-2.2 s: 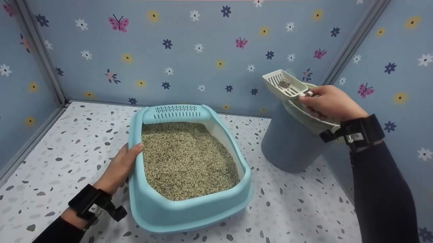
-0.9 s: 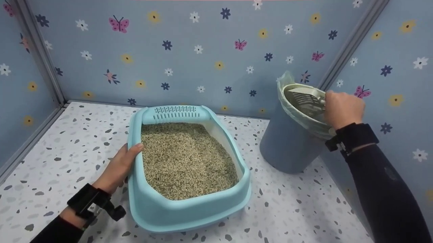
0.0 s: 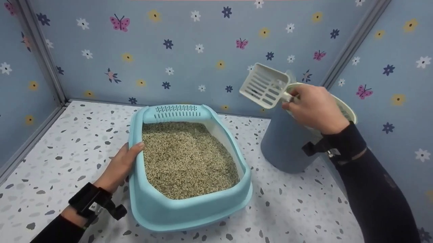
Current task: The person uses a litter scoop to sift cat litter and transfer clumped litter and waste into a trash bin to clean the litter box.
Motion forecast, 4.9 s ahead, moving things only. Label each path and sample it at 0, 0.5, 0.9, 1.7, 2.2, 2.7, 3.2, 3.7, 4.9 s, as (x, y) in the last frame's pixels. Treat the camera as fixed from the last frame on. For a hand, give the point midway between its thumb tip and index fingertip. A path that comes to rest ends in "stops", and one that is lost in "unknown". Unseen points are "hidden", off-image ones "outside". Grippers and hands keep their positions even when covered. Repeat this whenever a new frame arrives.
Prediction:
beige slotted litter scoop: (277, 92) (222, 116) (205, 133) (183, 154) (204, 148) stops
light blue litter box: (189, 167) (189, 167) (189, 167) (189, 167) (189, 167) (190, 166) (188, 166) (184, 163) (182, 160)
left hand: (138, 137) (138, 136) (139, 137) (138, 137) (138, 137) (139, 141) (138, 140) (130, 145) (125, 157)
right hand: (279, 100) (229, 122) (211, 141) (194, 153) (224, 120) (226, 141) (227, 148) (227, 145) (231, 142)

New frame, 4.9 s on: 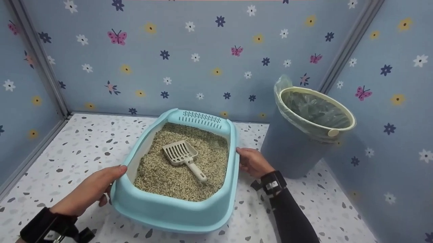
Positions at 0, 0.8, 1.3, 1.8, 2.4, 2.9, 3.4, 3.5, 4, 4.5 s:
light blue litter box: (180, 169) (178, 169) (177, 164) (177, 163) (178, 160) (179, 156) (182, 150) stops
left hand: (122, 168) (115, 166) (111, 157) (117, 151) (120, 154) (117, 155) (116, 143) (115, 140) (119, 154) (114, 146)
right hand: (230, 149) (236, 148) (243, 144) (246, 147) (249, 150) (247, 148) (248, 160) (249, 163) (244, 149) (242, 163)

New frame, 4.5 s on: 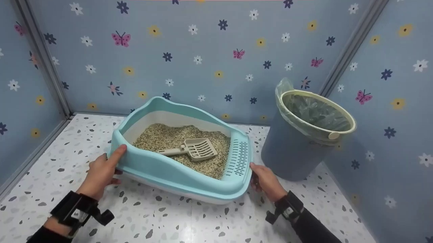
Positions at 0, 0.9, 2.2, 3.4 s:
light blue litter box: (183, 151) (185, 152) (187, 156) (191, 158)
left hand: (116, 147) (138, 146) (146, 155) (143, 151)
right hand: (243, 165) (243, 163) (241, 150) (232, 153)

